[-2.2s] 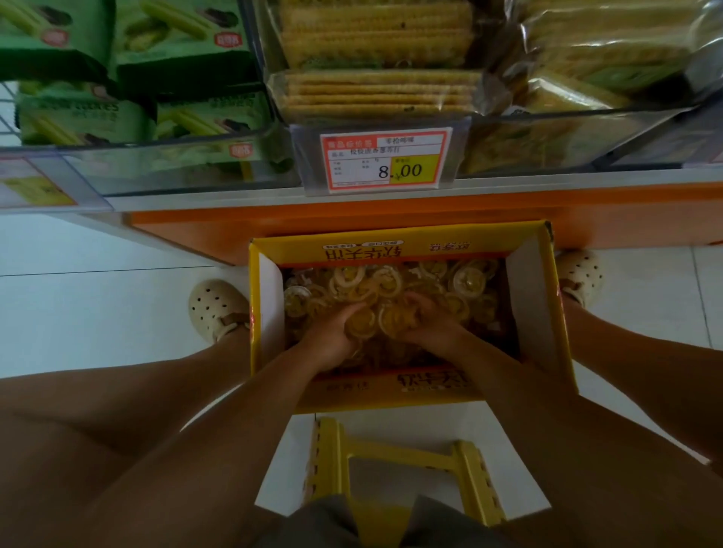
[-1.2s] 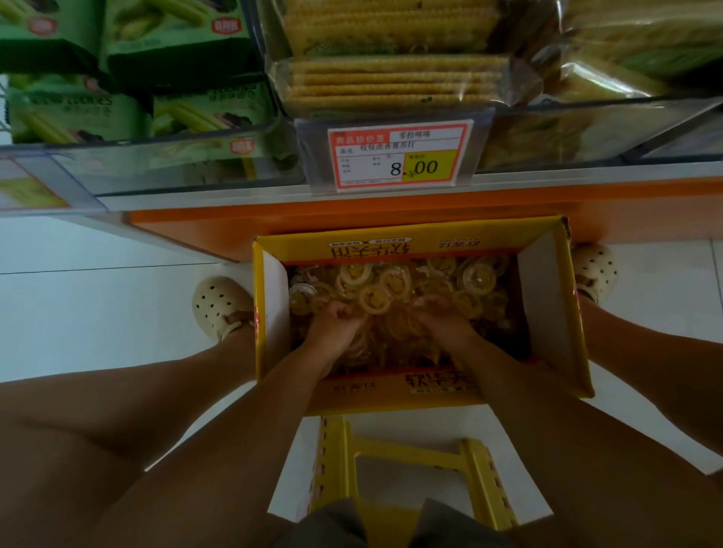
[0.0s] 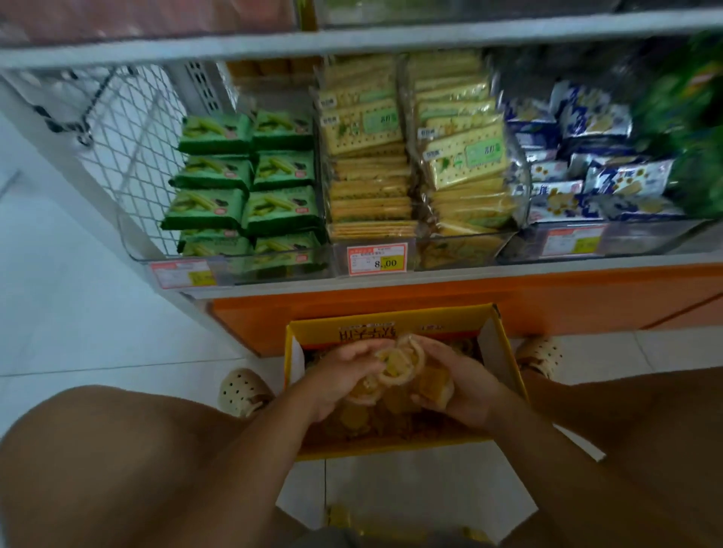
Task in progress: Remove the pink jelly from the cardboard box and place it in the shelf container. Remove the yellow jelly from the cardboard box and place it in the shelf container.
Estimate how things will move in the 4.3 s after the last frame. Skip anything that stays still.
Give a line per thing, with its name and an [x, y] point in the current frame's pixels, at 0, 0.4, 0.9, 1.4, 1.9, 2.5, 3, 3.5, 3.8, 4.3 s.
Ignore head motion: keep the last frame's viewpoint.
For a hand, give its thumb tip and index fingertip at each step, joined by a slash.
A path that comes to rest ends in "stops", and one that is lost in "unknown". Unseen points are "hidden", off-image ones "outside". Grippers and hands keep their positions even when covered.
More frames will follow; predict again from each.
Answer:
yellow jelly cup: [396, 362] [401, 285] hidden hidden outside outside outside hidden hidden hidden
yellow jelly cup: [364, 388] [356, 324] hidden outside outside outside outside outside outside outside
pair of yellow jelly cups: [432, 382] [444, 257] hidden outside outside outside stops
left hand: [384, 358]/[397, 342] [395, 273]/[413, 242] unknown
right hand: [420, 340]/[402, 340] [440, 272]/[443, 253] outside outside outside outside outside outside outside outside

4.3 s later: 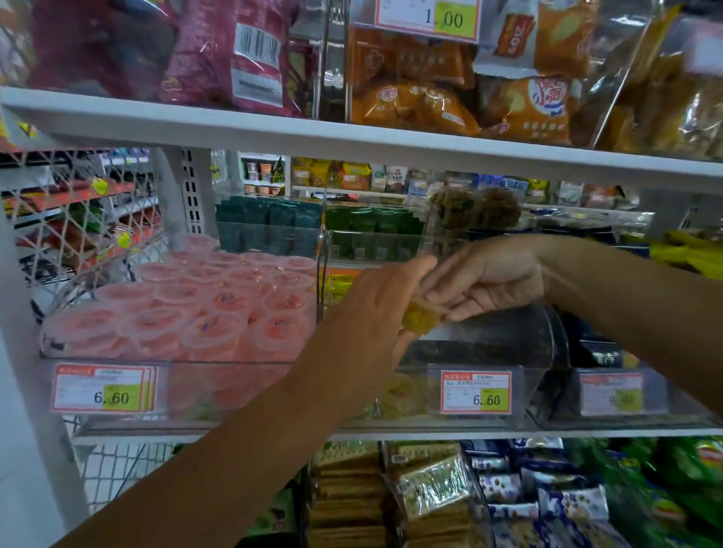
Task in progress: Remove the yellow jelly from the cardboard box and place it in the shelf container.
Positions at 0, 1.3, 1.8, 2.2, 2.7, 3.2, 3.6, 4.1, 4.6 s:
yellow jelly cup: [420, 315] hidden hidden hidden hidden hidden hidden hidden [500, 449]

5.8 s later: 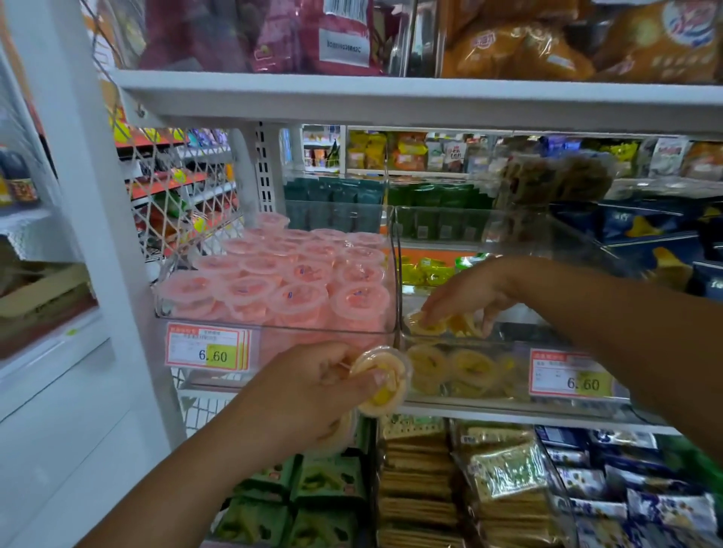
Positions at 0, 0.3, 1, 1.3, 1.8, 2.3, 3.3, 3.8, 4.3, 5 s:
yellow jelly cup: [380, 381] [377, 384] [414, 369] [472, 310] [502, 334] hidden hidden hidden hidden hidden
yellow jelly cup: [336, 433] [328, 439] [360, 429] [418, 396] [437, 362] [500, 299] hidden hidden hidden hidden
left hand: [384, 362]/[387, 365] [382, 366]/[384, 370] [418, 349]/[422, 352] [471, 323]/[454, 331] [448, 373]/[446, 318] [514, 303]/[473, 237] [490, 528]/[509, 515] outside outside outside
right hand: [422, 322]/[425, 316] [439, 323]/[438, 322] [453, 300]/[428, 293] [478, 284]/[468, 285] [516, 318]/[499, 322] [511, 286]/[492, 280] [625, 409]/[590, 388] outside outside outside

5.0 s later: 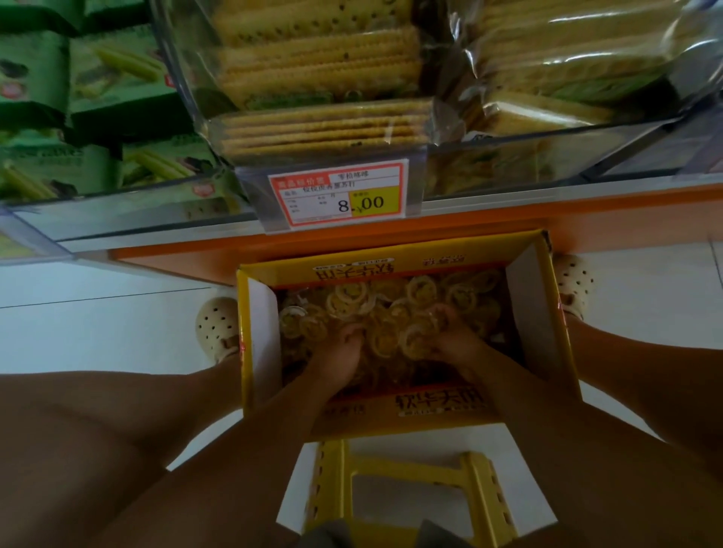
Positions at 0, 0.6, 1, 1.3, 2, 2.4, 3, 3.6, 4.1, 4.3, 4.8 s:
pair of yellow jelly cups: [419, 338] [444, 337] [429, 343] [433, 366] hidden hidden hidden hidden hidden hidden hidden
yellow jelly cup: hidden hidden [392, 325] [376, 312] hidden hidden hidden hidden hidden hidden hidden
yellow jelly cup: hidden hidden [371, 355] [355, 368] hidden hidden hidden hidden hidden hidden hidden
left hand: [351, 330]/[366, 323] [394, 332]/[391, 324] [388, 301]/[402, 300] [398, 326]/[389, 292] unknown
right hand: [416, 339]/[421, 313] [450, 336]/[444, 310] [420, 318]/[413, 310] [420, 322]/[413, 297] unknown

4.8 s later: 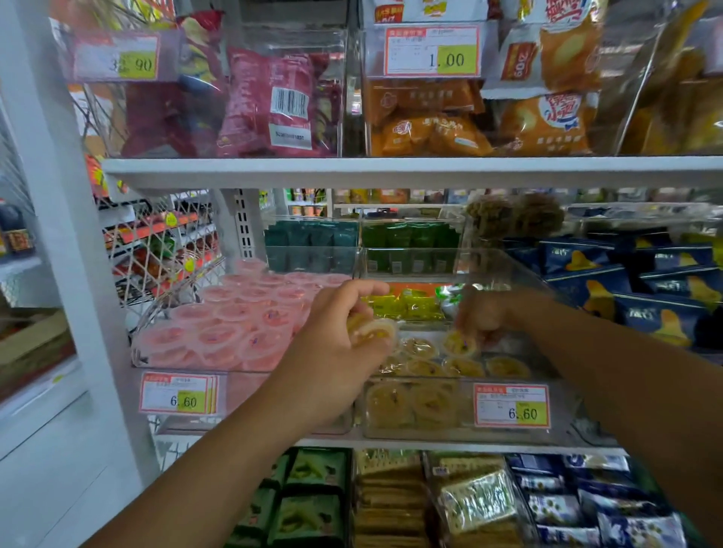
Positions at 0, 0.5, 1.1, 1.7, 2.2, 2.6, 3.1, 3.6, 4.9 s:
yellow jelly cup: [374, 337] [419, 334] [497, 339] hidden hidden hidden hidden hidden hidden
left hand: [395, 331]/[396, 284] [428, 330]/[411, 267] [451, 372]/[455, 370] [441, 451]/[455, 415] outside outside outside outside outside
right hand: [469, 337]/[466, 339] [445, 324]/[412, 313] [485, 322]/[477, 322] [495, 326]/[475, 304] outside outside outside outside outside

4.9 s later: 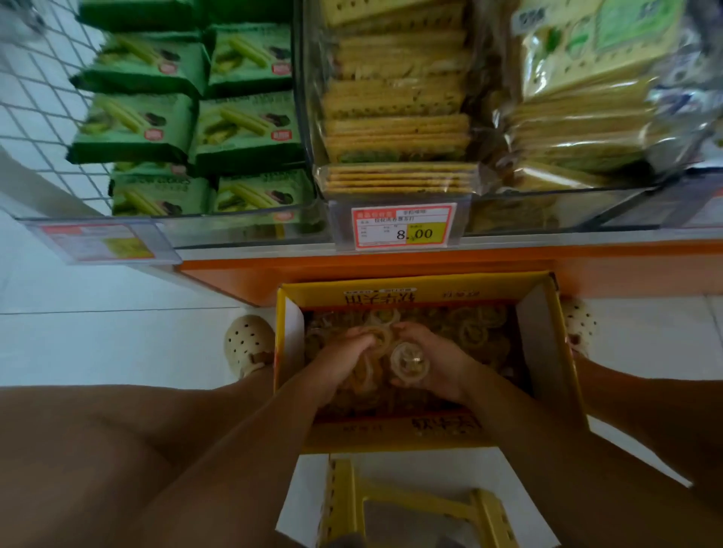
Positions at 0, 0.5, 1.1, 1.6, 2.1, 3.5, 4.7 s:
pair of yellow jelly cups: [409, 362] [468, 363] hidden hidden outside hidden hidden
yellow jelly cup: [375, 340] [397, 309] hidden hidden hidden hidden hidden
left hand: [379, 335]/[384, 329] [432, 328]/[394, 264] unknown
right hand: [394, 332]/[385, 331] [463, 328]/[441, 334] unknown

